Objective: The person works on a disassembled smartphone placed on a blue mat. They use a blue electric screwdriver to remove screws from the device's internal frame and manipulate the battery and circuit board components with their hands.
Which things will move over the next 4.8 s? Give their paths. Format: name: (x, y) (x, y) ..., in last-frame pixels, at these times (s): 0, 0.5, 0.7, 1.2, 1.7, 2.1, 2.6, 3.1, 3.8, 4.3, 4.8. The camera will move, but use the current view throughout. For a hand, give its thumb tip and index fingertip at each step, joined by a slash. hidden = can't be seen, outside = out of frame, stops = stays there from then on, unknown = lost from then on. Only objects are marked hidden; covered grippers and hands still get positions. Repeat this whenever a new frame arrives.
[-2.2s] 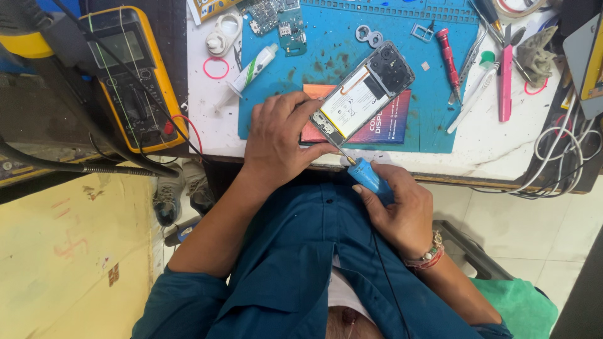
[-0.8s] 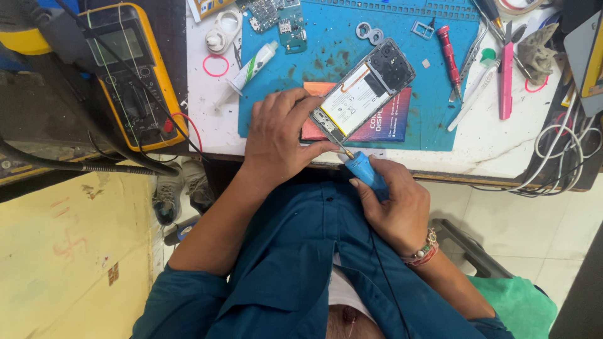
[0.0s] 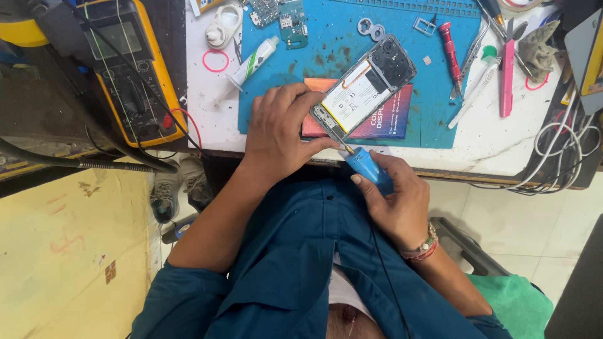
disassembled smartphone: (364, 89) (362, 91) (361, 91) (361, 91) (360, 91) (362, 90) (360, 90) (359, 90) (348, 85) (350, 85) (354, 84)
blue electric screwdriver: (368, 170) (366, 169) (367, 169) (371, 167) (367, 164) (370, 164) (371, 162) (373, 160) (373, 165) (395, 170) (404, 179)
left hand: (339, 147)/(320, 97) (338, 148)/(321, 97) (337, 148)/(320, 96) (337, 150)/(317, 97) (338, 149)/(319, 97) (339, 151)/(318, 97) (337, 150)/(312, 84) (338, 150)/(312, 91) (340, 153)/(308, 90) (334, 152)/(307, 110) (352, 164)/(346, 129)
right hand: (355, 176)/(373, 155) (354, 174)/(372, 154) (355, 175)/(372, 154) (358, 173)/(374, 152) (353, 168)/(371, 147) (356, 170)/(376, 149) (358, 167)/(378, 148) (360, 164)/(381, 143) (359, 173)/(375, 151) (381, 176)/(403, 155) (392, 183)/(413, 165)

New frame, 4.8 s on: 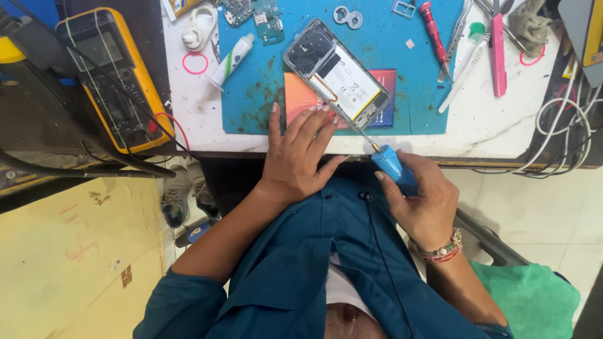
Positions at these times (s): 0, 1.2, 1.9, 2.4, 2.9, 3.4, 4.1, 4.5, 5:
disassembled smartphone: (336, 75) (333, 75) (333, 75) (331, 76) (334, 74) (333, 75) (330, 76) (338, 80) (319, 97)
blue electric screwdriver: (394, 169) (397, 170) (401, 169) (399, 168) (399, 167) (405, 172) (427, 165) (431, 159) (419, 157)
left hand: (341, 157)/(332, 122) (338, 161)/(340, 125) (338, 161)/(340, 125) (340, 159)/(341, 122) (339, 161)/(339, 125) (337, 161)/(340, 126) (339, 158)/(336, 117) (337, 128)/(343, 31) (331, 124)/(291, 77)
right hand: (382, 173)/(402, 153) (385, 177)/(404, 157) (390, 177)/(407, 156) (389, 177)/(405, 156) (387, 175)/(404, 154) (394, 180)/(411, 160) (413, 167)/(437, 150) (415, 157)/(442, 142) (405, 159)/(429, 140)

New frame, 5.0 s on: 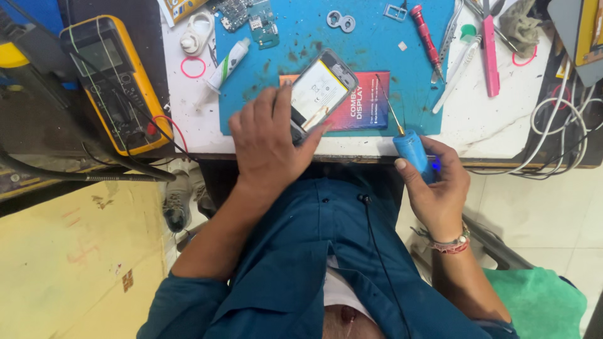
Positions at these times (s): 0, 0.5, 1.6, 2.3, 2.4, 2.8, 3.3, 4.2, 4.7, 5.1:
disassembled smartphone: (312, 100) (327, 112) (323, 108) stops
blue electric screwdriver: (414, 157) (381, 152) (368, 146) (327, 170) (327, 168) (332, 173) (335, 176) (336, 173) (338, 178) (354, 190)
pink utility knife: (491, 57) (491, 57) (491, 57) (505, 52) (442, 83) (426, 107) (467, 91) (374, 155) (525, 39) (496, 38)
left hand: (325, 126)/(284, 82) (334, 164)/(313, 112) (341, 175)/(296, 100) (350, 175)/(339, 136) (349, 174)/(339, 136) (350, 177)/(340, 142) (348, 179)/(341, 149) (341, 180)/(337, 144) (345, 186)/(343, 150) (361, 203)/(363, 163)
right hand: (400, 160)/(423, 141) (371, 162)/(389, 132) (355, 149)/(373, 121) (487, 71)/(498, 53) (442, 99)/(443, 84) (444, 118)/(427, 111) (476, 103)/(454, 108) (415, 143)/(412, 138) (512, 56)/(539, 32) (467, 142)/(442, 146)

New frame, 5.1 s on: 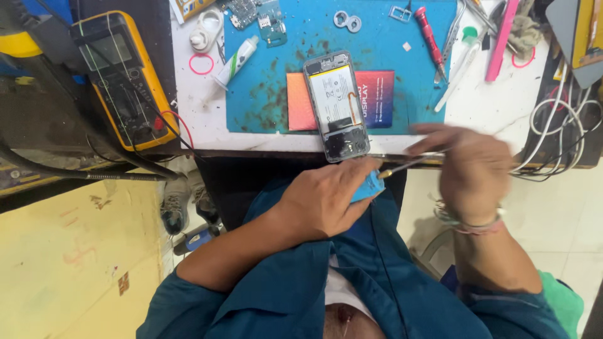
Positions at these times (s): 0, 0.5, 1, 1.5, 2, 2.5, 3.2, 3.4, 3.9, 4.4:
blue electric screwdriver: (362, 188) (342, 186) (334, 207) (345, 217) (348, 224) (346, 228) (380, 152) (378, 155) (361, 149) (359, 152)
left hand: (368, 201)/(371, 162) (357, 194)/(354, 160) (333, 219)/(357, 191) (345, 217)/(369, 202) (344, 215)/(371, 206) (337, 220)/(365, 214) (344, 194)/(331, 120) (325, 151)/(298, 49) (334, 148)/(287, 47) (335, 146)/(289, 45)
right hand: (473, 143)/(447, 147) (424, 145)/(426, 134) (412, 217)/(422, 208) (433, 228)/(447, 221) (441, 248)/(454, 236) (454, 259)/(467, 253) (374, 170)/(384, 137) (367, 167)/(383, 139) (350, 158)/(369, 135) (349, 161)/(367, 135)

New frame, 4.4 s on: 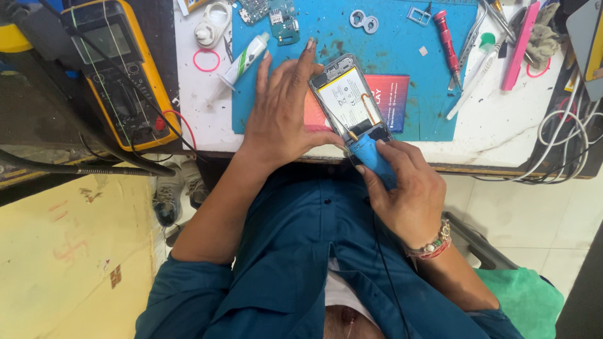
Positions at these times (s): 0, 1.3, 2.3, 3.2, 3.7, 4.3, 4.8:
blue electric screwdriver: (372, 160) (375, 171) (382, 175) (387, 180) (387, 182) (391, 188) (392, 190)
left hand: (346, 151)/(306, 44) (350, 142)/(322, 48) (341, 133)/(320, 70) (341, 139)/(316, 65) stops
right hand: (362, 169)/(381, 143) (366, 181)/(383, 158) (373, 184)/(390, 161) (376, 187)/(394, 165) (378, 189)/(395, 167) (380, 195)/(398, 173) (382, 196)/(401, 176)

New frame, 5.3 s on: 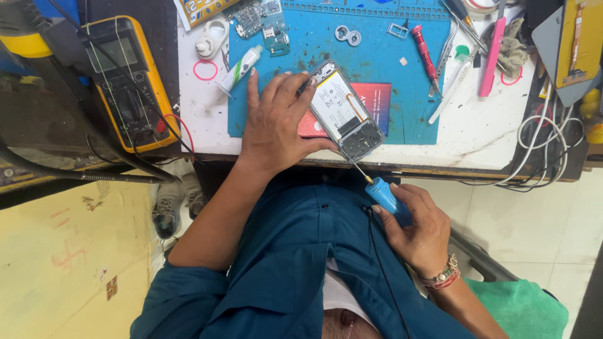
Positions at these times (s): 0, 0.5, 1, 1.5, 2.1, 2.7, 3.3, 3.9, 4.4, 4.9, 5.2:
disassembled smartphone: (340, 111) (341, 111) (341, 111) (341, 111) (340, 112) (340, 112) (340, 112) (321, 102) stops
blue electric screwdriver: (387, 201) (390, 204) (393, 206) (392, 207) (386, 205) (393, 205) (400, 210) (392, 196) (403, 198) (401, 197) (394, 197)
white and green glue tube: (240, 70) (240, 70) (240, 70) (240, 70) (240, 70) (240, 70) (240, 70) (234, 58) stops
left hand: (336, 150)/(310, 82) (337, 149)/(310, 84) (337, 149)/(310, 83) (337, 148)/(310, 83) (337, 149)/(310, 84) (337, 150)/(310, 84) (336, 150)/(311, 84) (322, 142)/(287, 76) stops
right hand: (377, 207)/(395, 188) (380, 211)/(397, 190) (384, 213)/(400, 194) (382, 214)/(398, 195) (375, 211)/(391, 192) (382, 211)/(398, 192) (390, 216)/(404, 198) (385, 205)/(396, 183) (395, 208)/(405, 186) (390, 206)/(405, 186) (382, 205)/(398, 184)

